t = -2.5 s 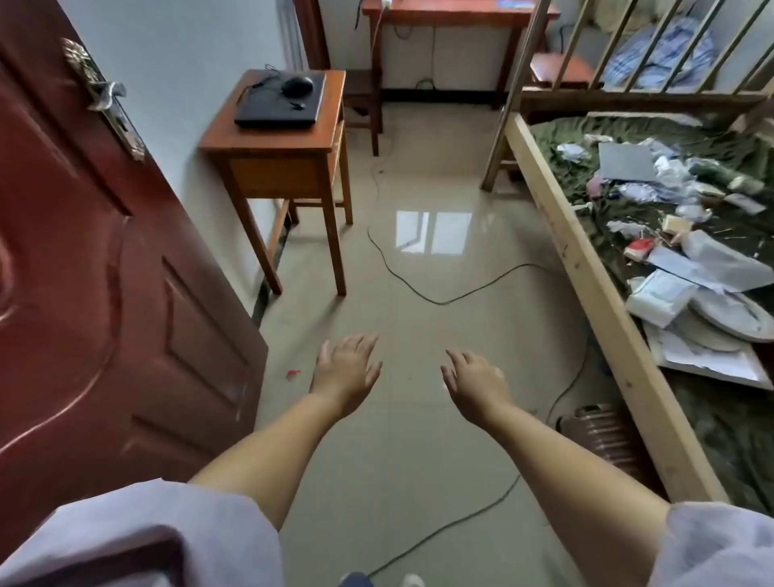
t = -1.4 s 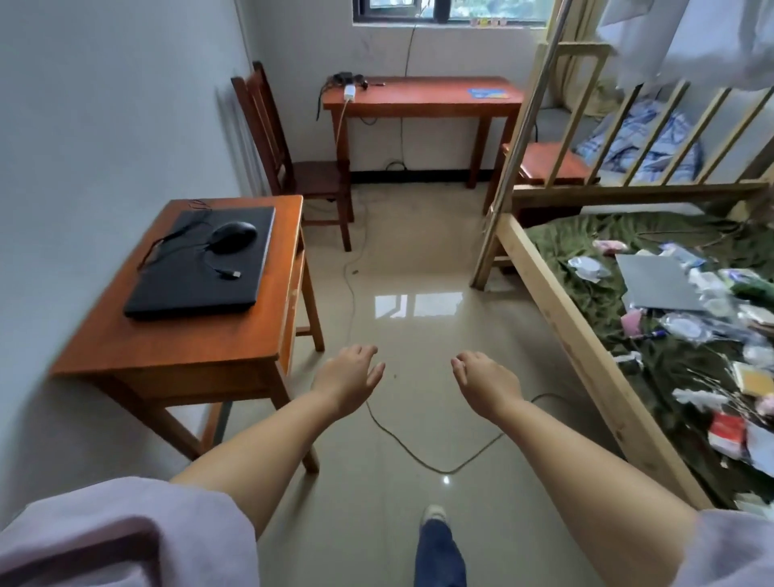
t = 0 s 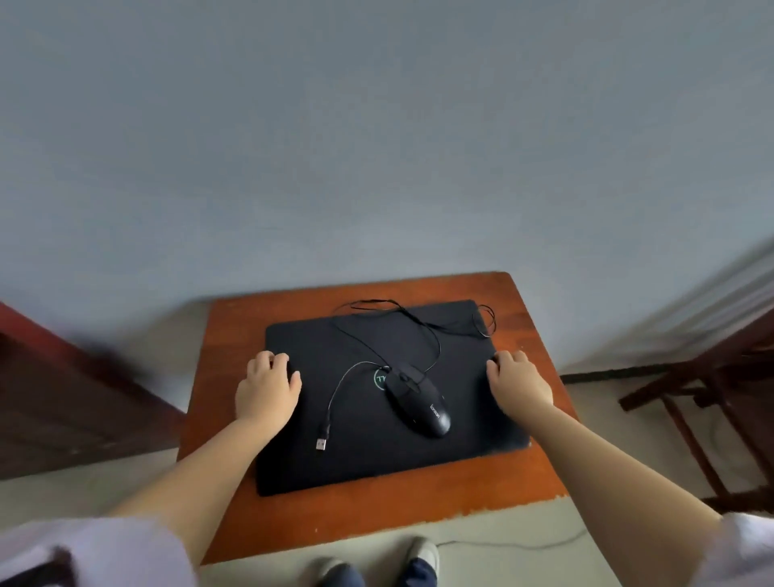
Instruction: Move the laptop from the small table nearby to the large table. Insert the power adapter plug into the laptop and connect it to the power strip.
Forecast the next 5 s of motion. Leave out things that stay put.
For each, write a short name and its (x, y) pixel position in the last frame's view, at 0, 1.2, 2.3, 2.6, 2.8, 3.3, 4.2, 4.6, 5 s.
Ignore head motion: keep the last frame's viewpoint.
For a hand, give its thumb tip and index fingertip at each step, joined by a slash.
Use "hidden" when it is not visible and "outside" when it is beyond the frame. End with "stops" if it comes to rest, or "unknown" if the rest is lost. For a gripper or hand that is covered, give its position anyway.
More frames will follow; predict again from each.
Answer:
black Dell laptop: (387, 393) (545, 421) outside outside outside outside outside outside outside
black wired mouse: (417, 398) (564, 447) outside outside outside outside outside outside outside
mouse USB connector: (323, 438) (455, 408) outside outside outside outside outside outside outside
left hand: (295, 372)/(285, 360) (453, 310)/(423, 342) outside outside outside outside outside outside outside
right hand: (490, 358)/(497, 357) (695, 451)/(666, 481) outside unknown

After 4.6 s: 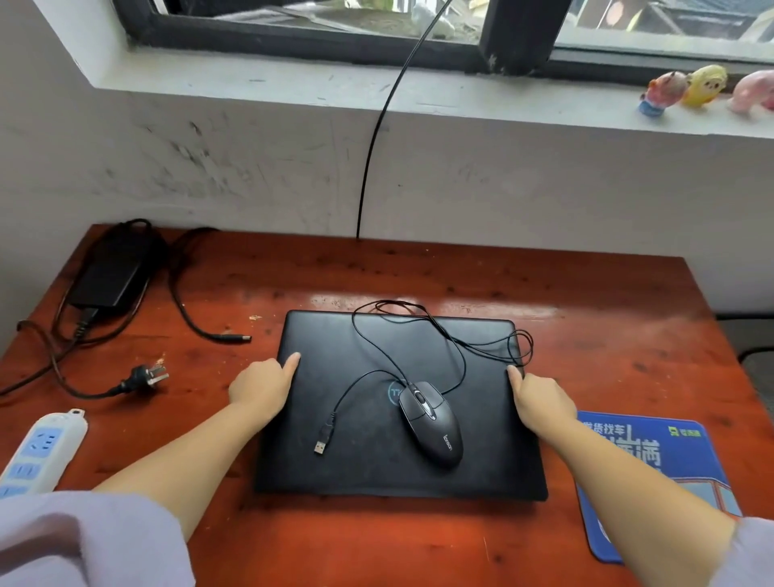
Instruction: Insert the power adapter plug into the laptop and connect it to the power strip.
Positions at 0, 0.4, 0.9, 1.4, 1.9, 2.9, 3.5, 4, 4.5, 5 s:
black Dell laptop: (400, 403) (407, 402) (418, 403) (426, 419) (420, 415) (421, 403) (427, 413) (404, 386) stops
power adapter barrel connector: (232, 339) (232, 339) (244, 340) (257, 331) (267, 310) (282, 300) (284, 327) (266, 330) stops
black three-pin adapter plug: (145, 378) (145, 378) (145, 378) (145, 378) (145, 378) (145, 378) (145, 378) (145, 378) (142, 378) (55, 391)
left hand: (293, 351)/(273, 381) (290, 372)/(271, 381) (233, 353)/(243, 330) (244, 334)/(250, 324) (253, 310)/(260, 307) (273, 292)/(278, 292) (279, 323)/(278, 322) (242, 337)/(248, 317) (53, 456)/(18, 432) (75, 452)/(29, 433)
right hand: (513, 366)/(525, 393) (516, 362)/(515, 359) (293, 316)/(299, 308) (286, 299)/(309, 317) (292, 280)/(309, 308) (301, 264)/(318, 289) (302, 298)/(316, 315) (290, 313)/(287, 298) (123, 383)/(140, 368) (22, 391)/(43, 390)

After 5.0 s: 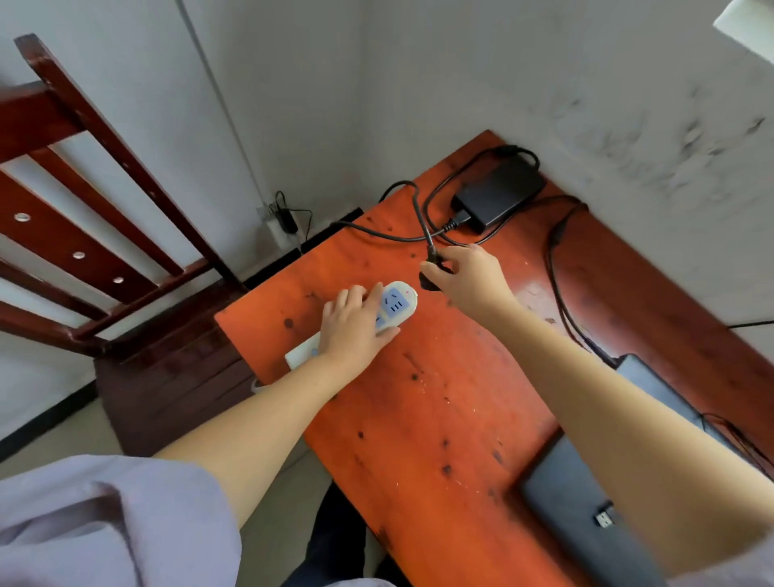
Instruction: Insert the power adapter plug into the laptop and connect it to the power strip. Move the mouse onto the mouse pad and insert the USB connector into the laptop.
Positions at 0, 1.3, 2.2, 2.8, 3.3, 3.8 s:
black three-pin adapter plug: (432, 275) (398, 287) (394, 292) (393, 299) stops
left hand: (396, 323)/(376, 280) (385, 329)/(363, 292) (386, 328)/(364, 291) (388, 330)/(365, 291) (400, 323)/(391, 299) (649, 520)/(620, 481)
right hand: (425, 262)/(429, 268) (404, 281)/(393, 274) (398, 290)/(392, 279) (398, 300)/(392, 287) (480, 310)/(480, 272) outside

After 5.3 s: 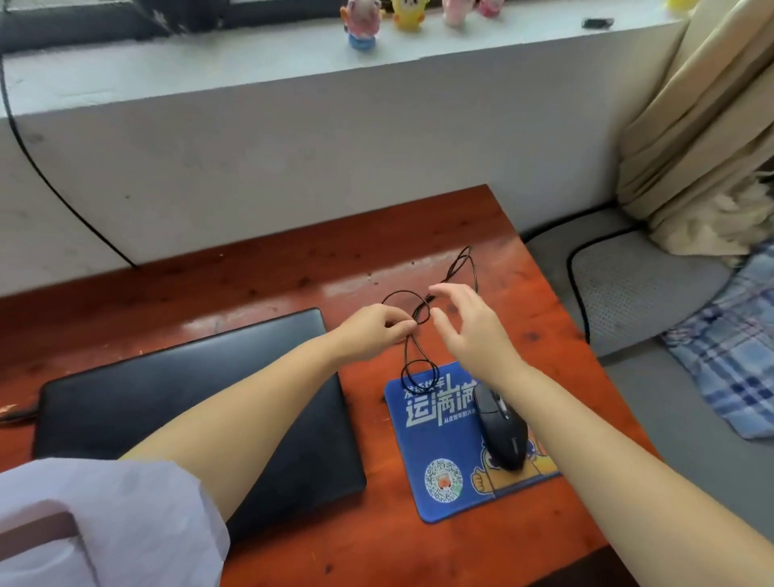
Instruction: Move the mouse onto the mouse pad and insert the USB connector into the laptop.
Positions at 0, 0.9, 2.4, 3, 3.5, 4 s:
black Dell laptop: (200, 424) (211, 446) (211, 439) (215, 437) (216, 440) (207, 436)
mouse USB connector: (405, 324) (345, 326) (309, 319) (314, 325) (335, 340) (339, 341)
left hand: (414, 321)/(414, 334) (323, 307)/(310, 325) (287, 279)/(273, 296) (296, 285)/(281, 302) (322, 308)/(309, 324) (304, 320)/(294, 314)
right hand: (432, 309)/(428, 289) (354, 319)/(343, 327) (310, 303)/(315, 326) (313, 313)/(336, 334) (338, 339)/(336, 328) (349, 336)/(346, 314)

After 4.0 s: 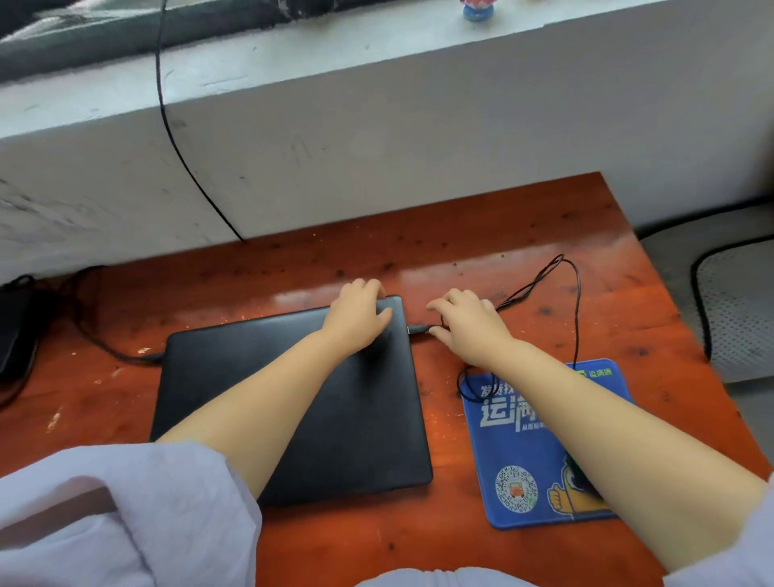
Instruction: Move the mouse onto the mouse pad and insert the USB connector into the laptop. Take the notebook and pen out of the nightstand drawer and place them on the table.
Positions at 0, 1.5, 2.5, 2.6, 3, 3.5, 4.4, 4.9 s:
left hand: (387, 305)/(377, 298) outside outside outside outside outside outside outside
right hand: (429, 326)/(428, 303) outside outside outside outside outside outside outside

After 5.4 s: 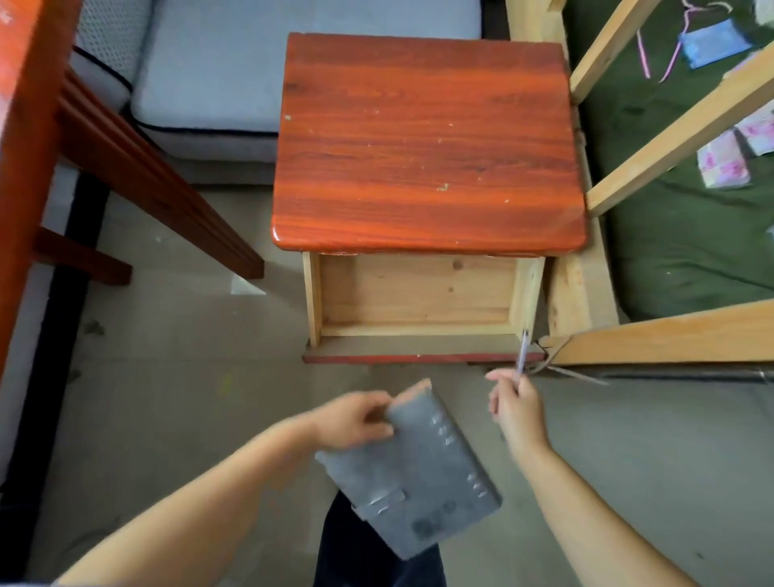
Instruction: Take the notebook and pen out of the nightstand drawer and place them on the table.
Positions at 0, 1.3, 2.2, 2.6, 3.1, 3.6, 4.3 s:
wooden nightstand drawer: (423, 309) (420, 260) hidden hidden hidden hidden hidden
gray ring-bound notebook: (411, 470) (368, 269) outside hidden hidden hidden hidden
pen with black cap: (521, 357) (485, 275) (380, 288) outside hidden outside outside
left hand: (389, 427)/(388, 423) (351, 282)/(371, 272) (17, 300)/(13, 295) unknown
right hand: (504, 384)/(486, 379) (467, 265)/(461, 245) (373, 288)/(355, 262) outside unknown

